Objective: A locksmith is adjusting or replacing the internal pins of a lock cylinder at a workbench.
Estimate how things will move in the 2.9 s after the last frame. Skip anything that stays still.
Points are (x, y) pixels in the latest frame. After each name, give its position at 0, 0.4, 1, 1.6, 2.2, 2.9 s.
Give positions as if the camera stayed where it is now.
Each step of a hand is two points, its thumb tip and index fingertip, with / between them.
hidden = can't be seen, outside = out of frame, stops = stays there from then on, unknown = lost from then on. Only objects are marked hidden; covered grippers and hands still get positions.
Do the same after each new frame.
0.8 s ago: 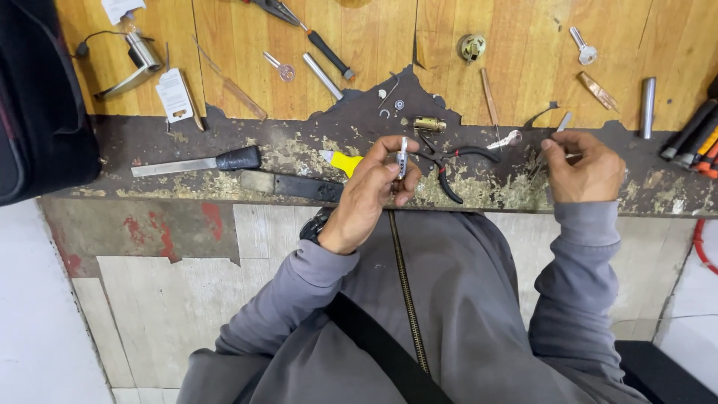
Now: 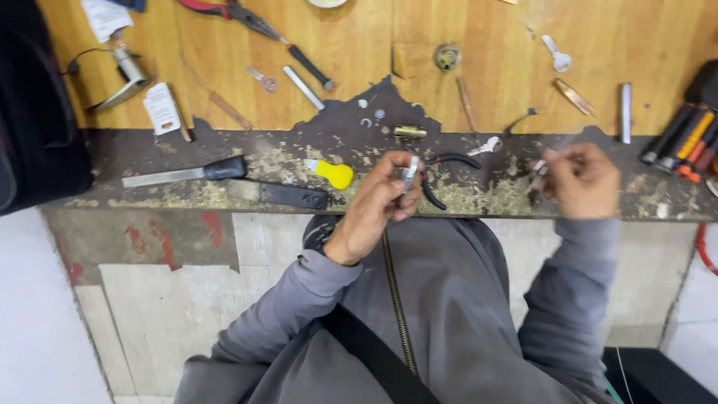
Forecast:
small silver lock cylinder plug: (411, 173) (422, 176) (400, 176) (395, 186) (427, 201) (437, 212)
metal tweezers: (543, 167) (500, 190) (518, 136) stops
small black and red pliers: (438, 172) (438, 172) (438, 172) (416, 166) (462, 196) (452, 207)
left hand: (404, 183)/(421, 173) (418, 191)/(437, 176) (389, 188)/(412, 185) (387, 194)/(410, 192) (420, 202)/(445, 203) (425, 224)/(448, 218)
right hand: (548, 151)/(556, 160) (486, 199)/(496, 181) (522, 144)/(527, 131) (418, 183)/(430, 157) (497, 205)/(458, 175) (469, 219)/(444, 187)

